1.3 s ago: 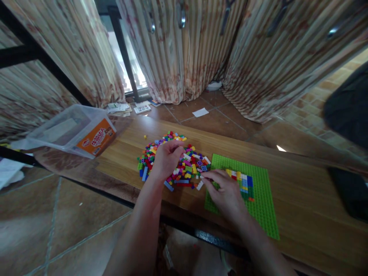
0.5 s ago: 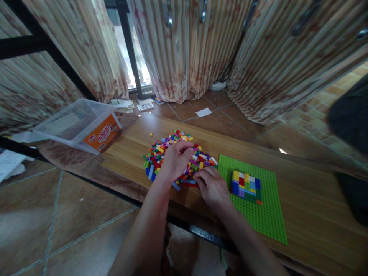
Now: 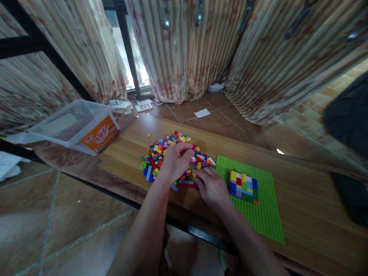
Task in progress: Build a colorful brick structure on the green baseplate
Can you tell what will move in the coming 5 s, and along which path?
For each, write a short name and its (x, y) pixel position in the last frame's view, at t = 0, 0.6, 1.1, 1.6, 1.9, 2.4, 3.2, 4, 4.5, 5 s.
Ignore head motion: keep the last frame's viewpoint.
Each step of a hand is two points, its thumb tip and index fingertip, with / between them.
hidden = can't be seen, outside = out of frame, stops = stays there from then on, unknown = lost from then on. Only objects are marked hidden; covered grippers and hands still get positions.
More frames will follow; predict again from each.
small yellow brick: hidden hidden hidden hidden hidden hidden (204, 162) (207, 167) (266, 166) (248, 175)
left hand: (193, 152)/(195, 149) (193, 153)/(195, 149) (193, 153)/(196, 151) (205, 161)/(207, 161) (217, 170)/(217, 167) (217, 174)/(213, 172) (209, 165)/(207, 162) (212, 171)/(214, 164) (201, 168)/(203, 170) (201, 167)/(202, 169)
right hand: (196, 177)/(191, 174) (194, 176)/(195, 174) (201, 178)/(198, 178) (212, 171)/(209, 172) (215, 169)/(214, 164) (216, 168)/(212, 169) (205, 176)/(200, 176) (207, 171)/(205, 167) (262, 168)/(263, 167) (248, 178)/(246, 176)

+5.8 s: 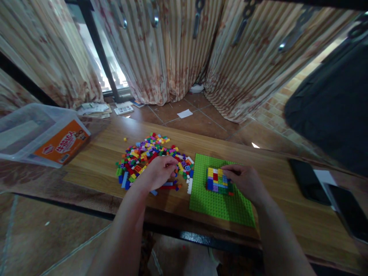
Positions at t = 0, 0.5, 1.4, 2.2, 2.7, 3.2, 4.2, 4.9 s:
left hand: (178, 167)/(179, 169) (177, 165)/(179, 166) (175, 163)/(180, 163) (178, 172)/(184, 166) (161, 161)/(164, 154) (158, 165)/(165, 158) (157, 165)/(166, 158) (159, 161)/(164, 157)
right hand: (223, 171)/(220, 171) (223, 170)/(219, 172) (197, 171)/(191, 170) (186, 174)/(181, 169) (188, 171)/(183, 169) (180, 173)/(175, 169) (173, 172)/(168, 170) (203, 157)/(202, 155)

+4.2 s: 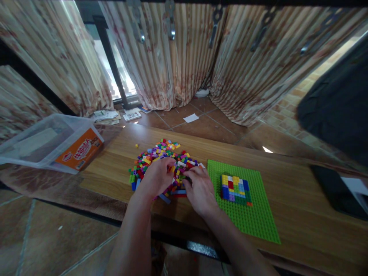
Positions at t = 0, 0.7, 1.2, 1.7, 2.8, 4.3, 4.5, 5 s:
left hand: (170, 171)/(177, 164) (171, 168)/(175, 163) (181, 164)/(183, 161) (182, 164)/(182, 162) (186, 165)/(186, 161) (174, 162)/(178, 160) (167, 161)/(171, 159) (117, 142)/(122, 142)
right hand: (185, 179)/(180, 176) (219, 164)/(217, 162) (249, 178)/(243, 175) (245, 180)/(238, 178) (244, 181)/(236, 177) (241, 178)/(237, 179) (244, 175)/(243, 175) (205, 179)/(202, 179)

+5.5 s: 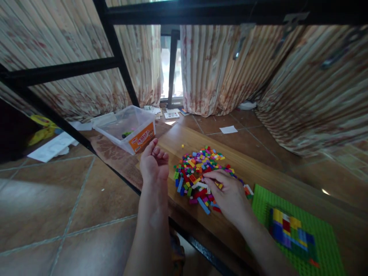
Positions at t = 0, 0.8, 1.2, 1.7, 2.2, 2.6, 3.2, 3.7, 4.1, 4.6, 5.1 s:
small lime green brick: hidden hidden hidden (273, 210) (292, 208) (288, 208) (283, 210) (285, 210) (286, 211) (285, 210) hidden
left hand: (156, 140)/(156, 141) (157, 142)/(157, 141) (160, 143)/(161, 142) (232, 160)/(231, 157) (270, 201)/(279, 196) (276, 210)/(284, 199) (278, 215)/(289, 202) (278, 210)/(285, 198) (285, 205)/(288, 208) (283, 206)/(286, 212) (281, 204)/(285, 204)
right hand: (206, 178)/(201, 179) (178, 175)/(178, 176) (180, 174)/(178, 176) (277, 216)/(270, 204) (298, 215)/(288, 204) (289, 215)/(279, 198) (291, 216)/(286, 199) (312, 219)/(300, 206) (295, 212)/(283, 210) (291, 210)/(279, 207) (307, 210)/(292, 207)

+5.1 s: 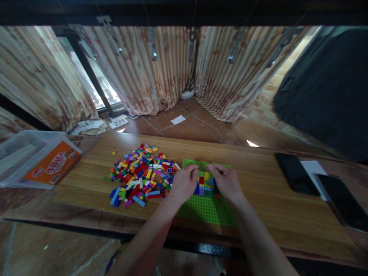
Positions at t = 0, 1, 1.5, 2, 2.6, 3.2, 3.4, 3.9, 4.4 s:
narrow white brick: hidden hidden hidden hidden (158, 166) (185, 174) (195, 179) (200, 179) (202, 179)
left hand: (197, 170)/(202, 169) (151, 175)/(149, 173) (148, 174)/(149, 172) (160, 173)/(164, 170) (154, 169)/(156, 168) (183, 176)/(184, 179) (193, 180)/(194, 183) (198, 180)/(200, 182) (197, 177)/(201, 180)
right hand: (209, 166)/(205, 169) (218, 167)/(216, 168) (216, 166)/(215, 167) (216, 166)/(214, 167) (216, 166)/(214, 167) (218, 163)/(215, 165) (213, 169)/(211, 167) (203, 182)/(201, 179) (207, 180)/(206, 181)

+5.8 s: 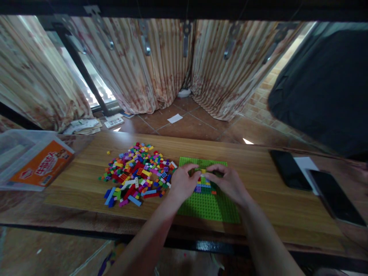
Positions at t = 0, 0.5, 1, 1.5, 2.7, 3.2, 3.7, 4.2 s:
long white brick: (131, 182) hidden hidden hidden hidden (139, 183) (167, 191) (190, 184)
left hand: (199, 172)/(200, 168) (160, 153)/(161, 149) (140, 151)/(144, 151) (144, 170)/(143, 174) (140, 186)/(143, 176) (138, 187)/(145, 177) (171, 197)/(176, 182) (187, 191)/(190, 175)
right hand: (207, 173)/(208, 171) (219, 163)/(219, 164) (176, 189)/(173, 191) (173, 192)/(169, 194) (174, 191)/(172, 194) (175, 191)/(172, 194) (175, 192)/(167, 186) (197, 185)/(192, 185)

